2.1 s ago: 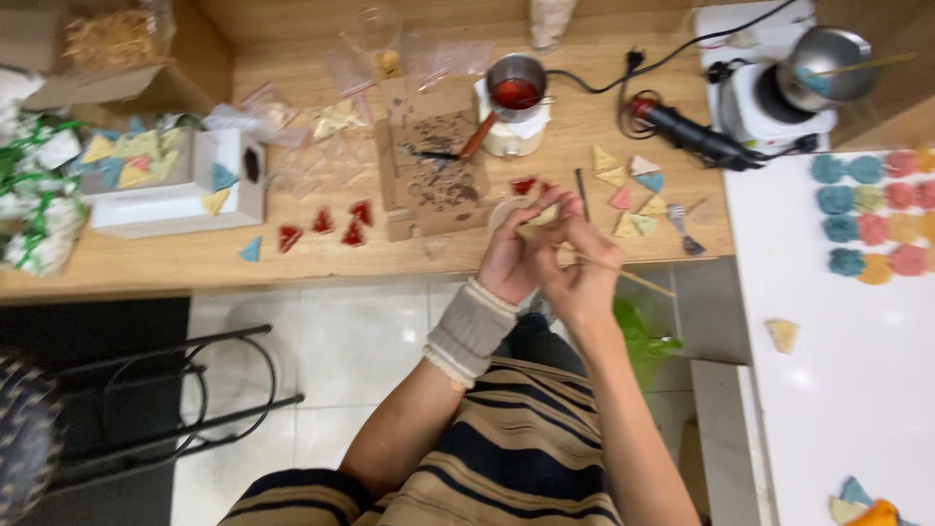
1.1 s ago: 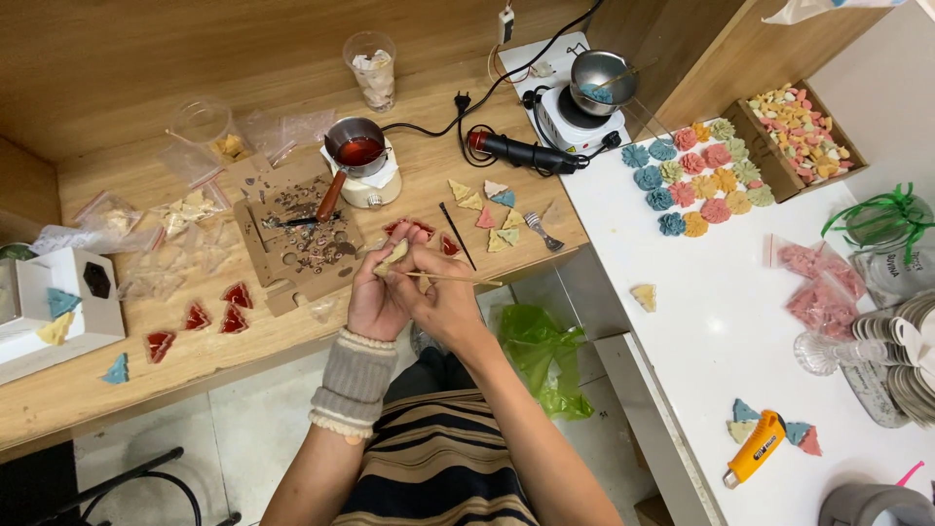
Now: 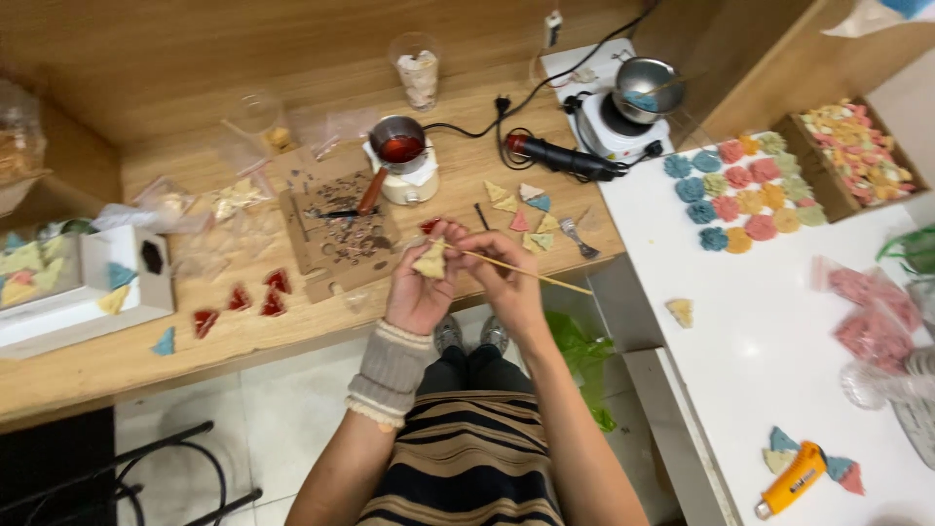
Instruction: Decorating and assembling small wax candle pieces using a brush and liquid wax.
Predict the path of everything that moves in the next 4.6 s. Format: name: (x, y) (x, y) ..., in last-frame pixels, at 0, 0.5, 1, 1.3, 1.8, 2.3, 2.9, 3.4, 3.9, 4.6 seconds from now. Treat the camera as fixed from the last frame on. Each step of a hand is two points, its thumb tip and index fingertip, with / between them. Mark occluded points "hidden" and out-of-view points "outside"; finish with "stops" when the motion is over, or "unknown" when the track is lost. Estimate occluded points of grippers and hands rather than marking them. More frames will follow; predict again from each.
pale yellow tree-shaped wax piece: (431, 262) (453, 261) (455, 262) (454, 263) (459, 268) (458, 265) (461, 263) (456, 265) (455, 265) (434, 250)
clear plastic tree mold: (431, 262) (453, 261) (455, 262) (454, 263) (460, 268) (459, 265) (462, 263) (458, 263) (457, 263) (434, 250)
thin wooden skewer: (526, 272) (495, 288) (484, 300) (484, 300) (503, 290) (494, 288) (487, 291) (487, 294) (499, 290) (546, 218)
left hand: (426, 242)/(443, 223) (447, 242)/(466, 221) (450, 244)/(471, 223) (450, 244)/(470, 222) (453, 246)/(473, 224) (452, 245)/(469, 225) (453, 244)/(467, 224) (450, 244)/(464, 223) (449, 243)/(462, 220) (405, 238)/(433, 222)
right hand: (465, 257)/(463, 250) (475, 278)/(473, 275) (472, 280)/(472, 281) (472, 281)/(475, 282) (484, 281)/(489, 284) (481, 279)/(482, 283) (485, 277)/(489, 279) (482, 279)/(482, 281) (487, 278)/(490, 280) (542, 242)/(551, 253)

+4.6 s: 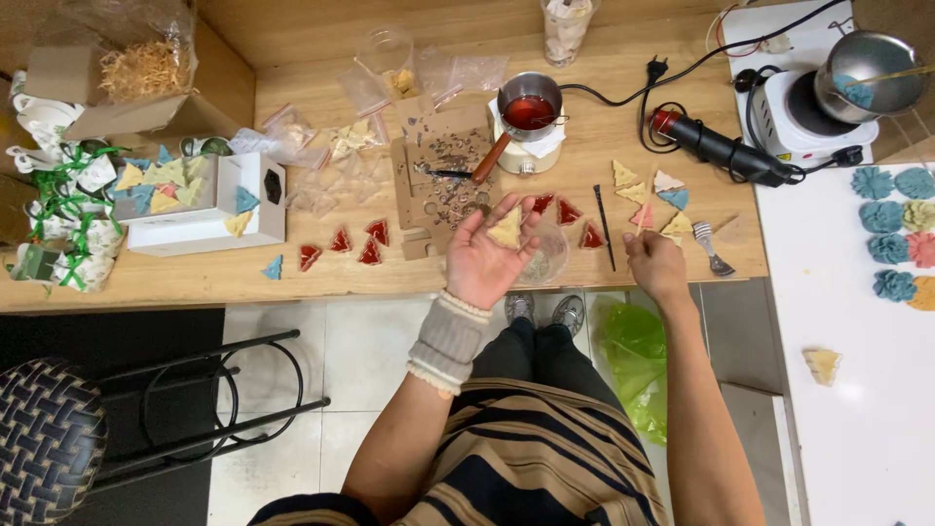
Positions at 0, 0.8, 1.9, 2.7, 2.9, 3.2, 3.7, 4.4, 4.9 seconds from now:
pale yellow tree-shaped wax piece: (507, 229) (525, 246) (531, 249) (528, 250) (535, 246) (531, 253) (527, 248) (522, 240) (523, 254)
clear plastic tree mold: (507, 229) (525, 246) (531, 249) (528, 250) (535, 246) (531, 253) (527, 248) (522, 240) (523, 254)
thin wooden skewer: (643, 216) (602, 203) stops
metal fork: (695, 250) (705, 248) (594, 239) (562, 243) (557, 259) (598, 249) (678, 263) (679, 246) (679, 246)
left hand: (478, 211)/(512, 198) (537, 267)/(535, 219) (538, 273)/(523, 218) (540, 272)/(526, 220) (540, 273)/(527, 221) (537, 272)/(522, 221) (488, 234)/(502, 227) (504, 239)/(523, 241) (518, 243)/(528, 237)
right hand: (627, 235)/(634, 248) (735, 262)/(731, 276) (604, 243)/(611, 261) (608, 238)/(606, 257) (597, 240)/(599, 259) (614, 242)/(611, 255) (701, 274)/(692, 285) (537, 245)/(530, 233) (538, 247)/(536, 234)

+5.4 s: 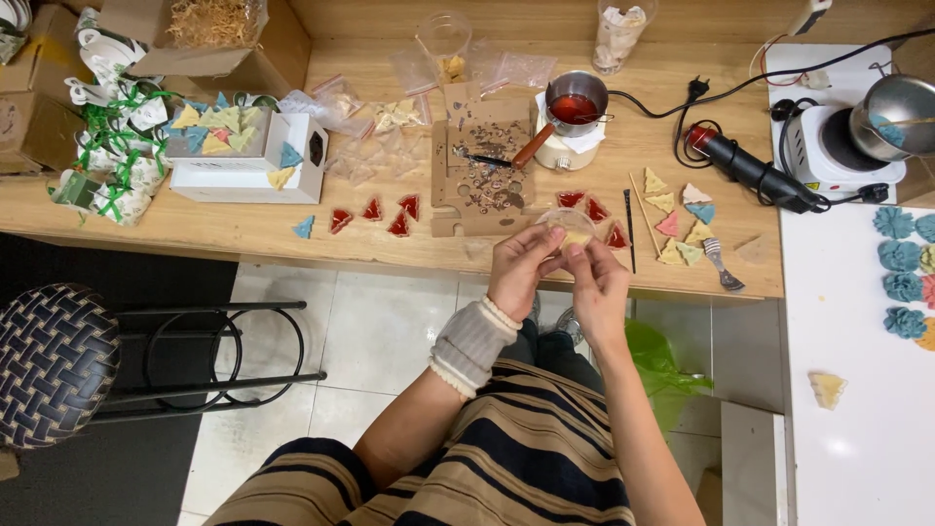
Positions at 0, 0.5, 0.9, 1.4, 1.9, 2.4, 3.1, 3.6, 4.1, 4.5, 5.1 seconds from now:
pale yellow tree-shaped wax piece: (574, 241) (565, 244) (568, 245) (556, 261) (555, 256) (554, 252) (550, 247) (561, 248) (563, 246) (589, 233) (599, 237)
clear plastic tree mold: (574, 241) (565, 244) (568, 245) (556, 259) (555, 254) (555, 249) (550, 246) (561, 245) (563, 244) (542, 233) (547, 214)
left hand: (555, 235)/(563, 228) (544, 235)/(555, 230) (552, 237)/(556, 229) (557, 234)/(559, 236) (555, 233)/(561, 234) (545, 225)/(557, 228) (544, 219)/(566, 226) (560, 221)/(574, 230) (562, 219)/(574, 225) (534, 201)/(550, 214) (540, 193)/(556, 200)
right hand: (575, 246)/(566, 235) (570, 252)/(557, 241) (572, 251)/(585, 226) (565, 259)/(566, 248) (562, 257)/(565, 246) (565, 254)/(568, 249) (561, 258)/(568, 250) (564, 260)/(562, 263) (570, 260)/(570, 262) (603, 238)/(596, 246) (612, 244)/(610, 254)

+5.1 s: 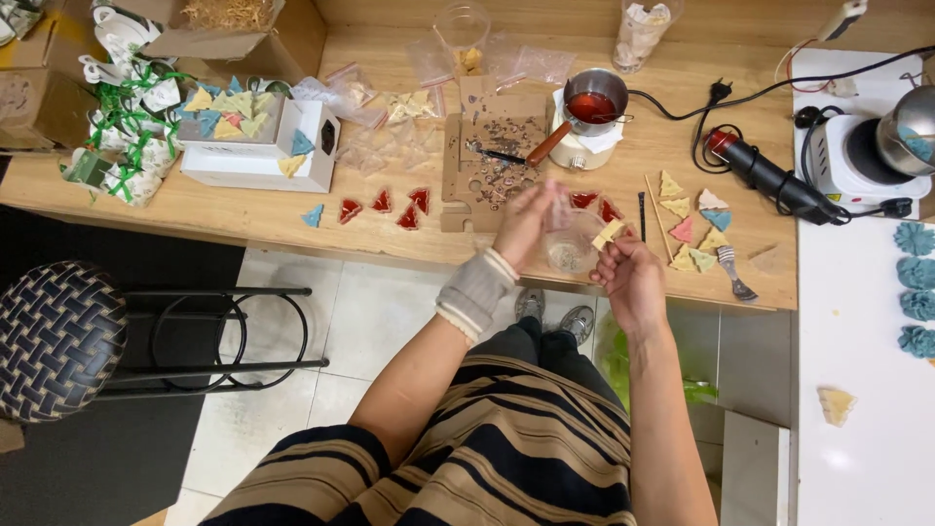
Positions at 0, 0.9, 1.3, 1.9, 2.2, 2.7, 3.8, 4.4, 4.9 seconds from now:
pale yellow tree-shaped wax piece: (608, 234) (609, 233) (581, 240) (571, 229) (569, 234) (567, 235) (579, 237) stops
clear plastic tree mold: (557, 209) (473, 229) (443, 236) stops
metal fork: (735, 275) (735, 275) (735, 275) (735, 275) (732, 263) (702, 241) (636, 242) stops
left hand: (550, 187)/(566, 195) (427, 224)/(418, 230) (537, 230)/(557, 198) (555, 227)/(569, 205) (556, 231)/(573, 209) (551, 211)/(568, 213) (573, 257)/(583, 209) stops
right hand: (621, 241)/(619, 251) (626, 240)/(619, 250) (605, 245)/(596, 251) (735, 256)/(751, 274) (734, 283)/(777, 306) (717, 253)/(718, 244) (659, 242)/(657, 240) stops

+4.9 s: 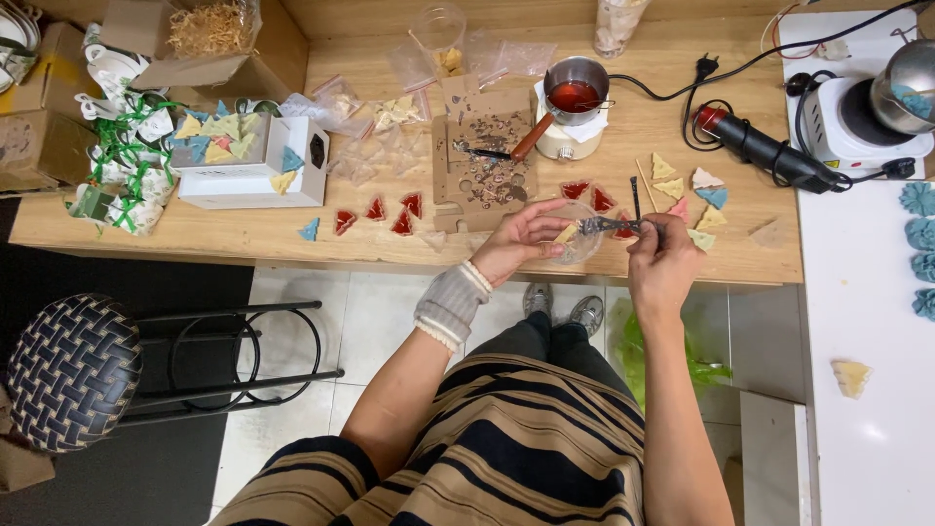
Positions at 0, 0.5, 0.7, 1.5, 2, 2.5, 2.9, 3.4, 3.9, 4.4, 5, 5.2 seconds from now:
pale yellow tree-shaped wax piece: (567, 232) (566, 232) (566, 232) (563, 221) (563, 223) (562, 223) (560, 224) (560, 210) (557, 208) (557, 213) (560, 215) (561, 221)
left hand: (560, 251)/(566, 200) (563, 253)/(570, 201) (557, 243)/(565, 201) (556, 236)/(555, 185) (560, 241)/(558, 189) (555, 235)/(554, 189) (545, 223)/(554, 195) stops

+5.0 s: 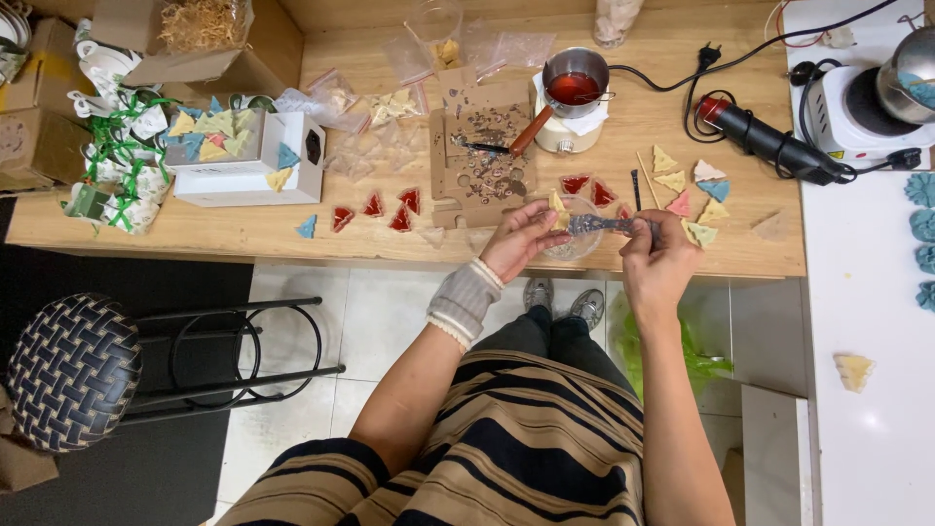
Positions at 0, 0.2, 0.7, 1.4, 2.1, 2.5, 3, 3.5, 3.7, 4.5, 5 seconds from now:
metal fork: (608, 225) (614, 225) (602, 217) (604, 223) (626, 213) (608, 227) (588, 227) (603, 228) (596, 223) (611, 225) (619, 228)
left hand: (551, 216)/(566, 206) (551, 219)/(565, 193) (554, 218)/(571, 208) (558, 235)/(570, 191) (543, 212)/(567, 203) (536, 206)/(550, 207) (546, 224)/(560, 197) stops
right hand: (642, 223)/(637, 222) (647, 222)/(644, 220) (640, 212)/(636, 211) (638, 213)/(633, 213) (658, 211)/(657, 209) (645, 228)/(641, 225) (624, 222)/(620, 218) (637, 226)/(632, 222) (632, 221)/(630, 220) (643, 222)/(640, 220) (654, 225)/(651, 223)

